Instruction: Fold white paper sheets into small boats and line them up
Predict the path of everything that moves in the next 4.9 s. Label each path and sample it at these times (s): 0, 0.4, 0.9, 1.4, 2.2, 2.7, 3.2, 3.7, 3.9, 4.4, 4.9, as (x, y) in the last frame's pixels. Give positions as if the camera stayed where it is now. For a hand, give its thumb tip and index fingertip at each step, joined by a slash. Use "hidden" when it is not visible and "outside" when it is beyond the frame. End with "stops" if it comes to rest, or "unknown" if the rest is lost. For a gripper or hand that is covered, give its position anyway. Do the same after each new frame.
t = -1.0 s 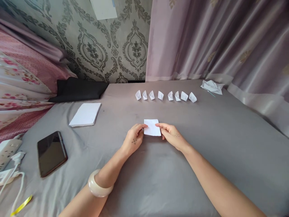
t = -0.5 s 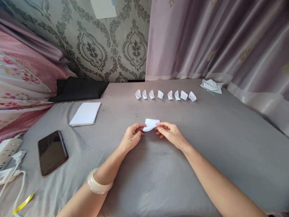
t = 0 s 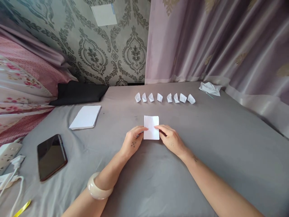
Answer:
left hand: (142, 133)/(149, 131) (142, 135)/(149, 133) (145, 138)/(148, 139) (146, 130)/(145, 135) (145, 128)/(143, 136) (144, 129)/(143, 136) (145, 128)/(143, 136) (145, 129)/(143, 136) (145, 129)/(143, 136) (145, 129)/(143, 130) (144, 132)/(148, 129)
right hand: (161, 132)/(153, 128) (162, 135)/(153, 131) (159, 138)/(154, 138) (156, 129)/(157, 135) (155, 129)/(159, 134) (155, 129)/(160, 134) (155, 129)/(160, 135) (155, 129)/(160, 135) (156, 129)/(160, 134) (156, 129)/(159, 131) (155, 138)/(150, 133)

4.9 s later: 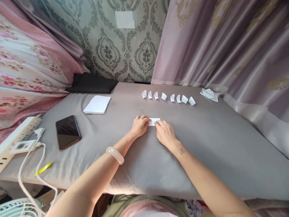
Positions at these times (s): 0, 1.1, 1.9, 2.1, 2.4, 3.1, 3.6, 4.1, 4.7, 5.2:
white folded paper sheet: (154, 122) (155, 122) (152, 117) (148, 114) stops
left hand: (148, 122)/(152, 121) (150, 124)/(152, 121) (146, 123)/(149, 120) (143, 124)/(147, 116) (143, 125)/(146, 122) (144, 120)/(146, 121) (144, 120)/(145, 121) stops
right hand: (158, 128)/(154, 124) (163, 130)/(162, 126) (157, 120)/(153, 119) (155, 119)/(151, 121) (155, 123)/(150, 121) (153, 119)/(150, 121) (153, 117)/(152, 120) stops

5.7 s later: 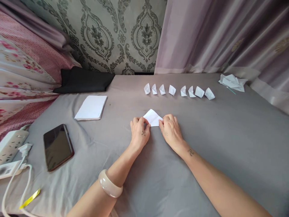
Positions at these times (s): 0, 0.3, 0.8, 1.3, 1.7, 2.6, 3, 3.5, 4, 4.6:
left hand: (147, 125)/(149, 125) (148, 125)/(154, 123) (149, 124)/(155, 123) (148, 125)/(151, 120) (146, 122)/(144, 118) (144, 133)/(150, 130) (150, 128)/(152, 130) (150, 126)/(150, 128) (151, 125)/(147, 128) (146, 123)/(144, 126)
right hand: (160, 121)/(161, 122) (160, 121)/(161, 122) (164, 121)/(163, 122) (152, 135)/(153, 125) (151, 135)/(152, 126) (161, 134)/(151, 131) (163, 133)/(151, 133) (166, 133)/(152, 132) (165, 134)/(151, 132) (163, 133)/(151, 132)

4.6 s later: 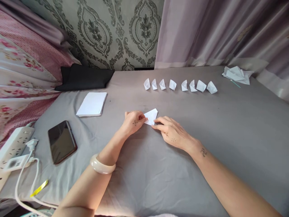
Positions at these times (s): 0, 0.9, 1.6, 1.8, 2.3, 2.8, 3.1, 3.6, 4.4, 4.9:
left hand: (146, 119)/(144, 122) (147, 118)/(145, 121) (147, 121)/(147, 118) (157, 139)/(152, 123) (152, 133)/(146, 121) (147, 124)/(152, 123) (152, 125)/(153, 126) (153, 127)/(153, 124) (152, 122)/(148, 114) (150, 121)/(149, 116)
right hand: (163, 128)/(151, 127) (162, 126)/(151, 129) (163, 127)/(151, 128) (163, 127)/(151, 129) (162, 128)/(151, 129) (154, 138)/(149, 132) (160, 135)/(151, 128) (163, 133)/(155, 123) (158, 121)/(155, 114) (158, 121)/(156, 117)

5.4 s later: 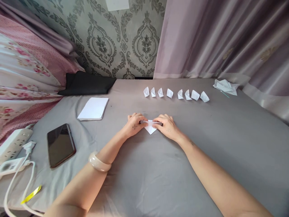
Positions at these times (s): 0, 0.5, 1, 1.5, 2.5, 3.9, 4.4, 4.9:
left hand: (147, 123)/(148, 123) (145, 123)/(146, 124) (144, 122)/(147, 125) (143, 125)/(147, 127) (144, 134)/(150, 126) (147, 126)/(146, 125) (151, 129)/(149, 129) (148, 126)/(148, 129)
right hand: (154, 125)/(152, 124) (152, 124)/(152, 124) (153, 125)/(151, 127) (157, 128)/(151, 128) (165, 131)/(156, 127) (157, 126)/(153, 120) (161, 128)/(159, 127) (164, 126)/(160, 129)

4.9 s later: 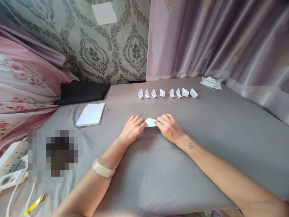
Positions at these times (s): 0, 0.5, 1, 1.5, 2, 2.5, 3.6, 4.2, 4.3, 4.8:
left hand: (144, 124)/(144, 128) (142, 127)/(143, 129) (141, 125)/(141, 127) (141, 125)/(140, 129) (142, 125)/(140, 129) (141, 125)/(140, 129) (143, 126)/(148, 125) (139, 125)/(143, 121) (139, 125)/(144, 122) (148, 127)/(148, 125)
right hand: (159, 123)/(156, 126) (159, 125)/(156, 126) (158, 122)/(159, 126) (157, 122)/(162, 127) (158, 122)/(164, 127) (158, 123)/(163, 127) (151, 130)/(148, 126) (151, 131)/(148, 125) (155, 129)/(152, 125) (166, 116)/(164, 122)

